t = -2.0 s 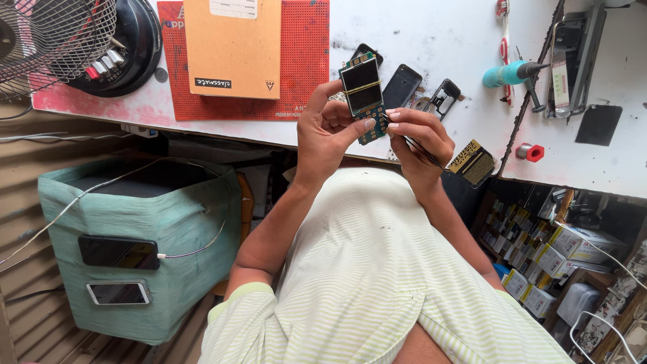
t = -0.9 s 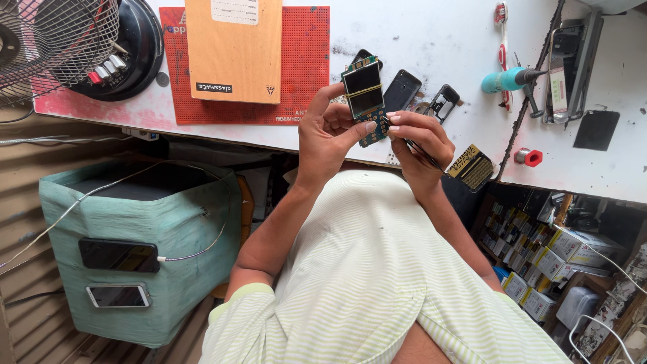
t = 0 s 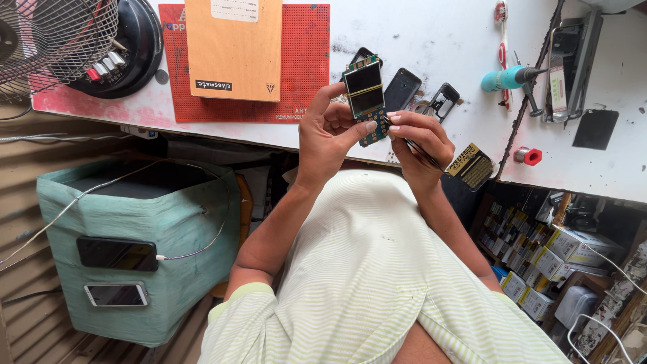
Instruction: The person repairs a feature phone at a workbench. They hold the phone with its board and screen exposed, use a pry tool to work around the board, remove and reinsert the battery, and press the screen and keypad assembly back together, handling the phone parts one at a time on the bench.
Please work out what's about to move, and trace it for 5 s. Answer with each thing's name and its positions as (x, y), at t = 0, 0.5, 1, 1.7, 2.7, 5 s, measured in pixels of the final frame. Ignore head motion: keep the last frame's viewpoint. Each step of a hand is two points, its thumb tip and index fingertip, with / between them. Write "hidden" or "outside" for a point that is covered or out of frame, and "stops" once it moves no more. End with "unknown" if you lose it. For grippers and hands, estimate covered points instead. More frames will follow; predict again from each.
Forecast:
phone circuit board with screen: (367, 101) (368, 100) (369, 101) (369, 102) (347, 103) hidden
black tweezers: (424, 154) (426, 157) (426, 159) (424, 160) (467, 136) (463, 120)
left hand: (373, 124)/(355, 86) (373, 124)/(356, 85) (374, 125)/(356, 86) (373, 125)/(355, 86) (355, 125)/(337, 90) unknown
right hand: (387, 132)/(393, 130) (387, 132)/(395, 130) (388, 132)/(394, 131) (388, 133)/(394, 131) (441, 150)/(476, 121) (394, 151)/(391, 144)

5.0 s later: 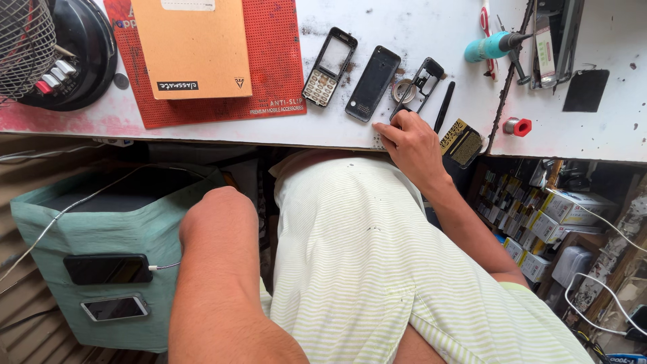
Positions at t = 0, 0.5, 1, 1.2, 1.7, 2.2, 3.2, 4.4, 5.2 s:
phone circuit board with screen: hidden hidden hidden hidden (335, 77) (345, 91) (333, 92) (368, 102) (368, 99)
translucent keypad dome sheet: hidden (379, 142) (390, 149) (403, 156) (399, 137) (387, 126) (383, 124) (376, 141) (375, 134)
right hand: (380, 134)/(376, 127) (381, 132)/(384, 128) (404, 148)/(403, 143) (419, 146)/(422, 142) (416, 125)/(421, 117) (401, 122)/(411, 109) (398, 119)/(407, 107) (390, 139)/(394, 123) (388, 132)/(390, 117)

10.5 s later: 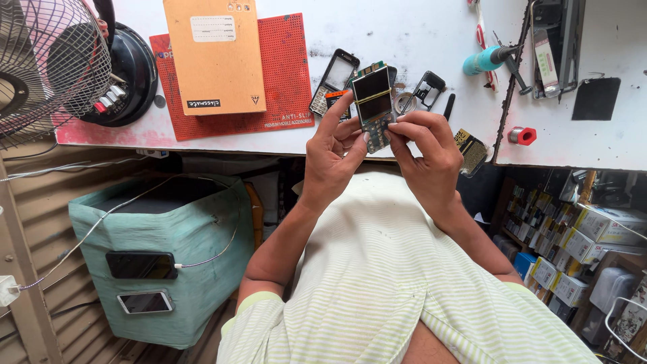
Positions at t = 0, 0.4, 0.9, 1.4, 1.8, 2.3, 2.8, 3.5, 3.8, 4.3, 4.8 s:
phone circuit board with screen: (375, 106) (370, 106) (358, 103) (342, 99) (309, 96) (306, 105) (328, 106) (362, 94) (361, 92) (355, 95) (349, 95)
translucent keypad dome sheet: (379, 134) (374, 133) (363, 131) (346, 126) (315, 123) (306, 130) (329, 133) (370, 123) (367, 120) (360, 122) (354, 122)
left hand: (366, 138)/(349, 91) (363, 136)/(347, 89) (353, 133)/(334, 87) (336, 129)/(318, 84) (302, 125)/(287, 78) (292, 134)/(280, 86) (317, 135)/(302, 87) (360, 126)/(340, 76) (358, 124)/(336, 75) (352, 125)/(332, 78) (344, 124)/(325, 78)
right hand: (390, 132)/(395, 124) (385, 130)/(389, 121) (375, 126)/(378, 114) (358, 123)/(359, 108) (333, 119)/(338, 104) (325, 118)/(324, 113) (345, 117)/(346, 116) (372, 138)/(376, 101) (375, 132)/(373, 102) (378, 114)/(371, 102) (369, 127)/(363, 103)

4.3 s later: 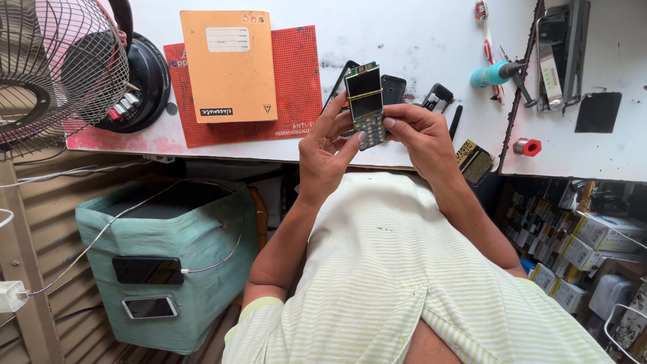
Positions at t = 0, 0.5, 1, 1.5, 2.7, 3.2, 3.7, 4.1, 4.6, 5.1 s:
phone circuit board with screen: (366, 105) (359, 105) (365, 104) (368, 101) (308, 126) (303, 125) (317, 126) (320, 120) (340, 123) (341, 122)
black and orange phone battery: (349, 117) (349, 117) (349, 117) (349, 117) (349, 117) (357, 126) (376, 116) (362, 122) (342, 138) (342, 131)
left hand: (363, 134)/(344, 89) (355, 134)/(337, 89) (357, 142)/(345, 92) (356, 133)/(345, 89) (315, 124)/(318, 103) (278, 119)/(318, 113) (289, 117)/(322, 109) (295, 116)/(325, 98) (329, 118)/(352, 109) (326, 111)/(351, 104)
right hand: (387, 123)/(380, 112) (379, 136)/(372, 113) (378, 121)/(376, 112) (369, 141)/(377, 112) (359, 147)/(354, 134) (360, 132)/(354, 107) (389, 108)/(386, 97) (376, 125)/(377, 113) (346, 124)/(347, 109) (350, 151)/(338, 108)

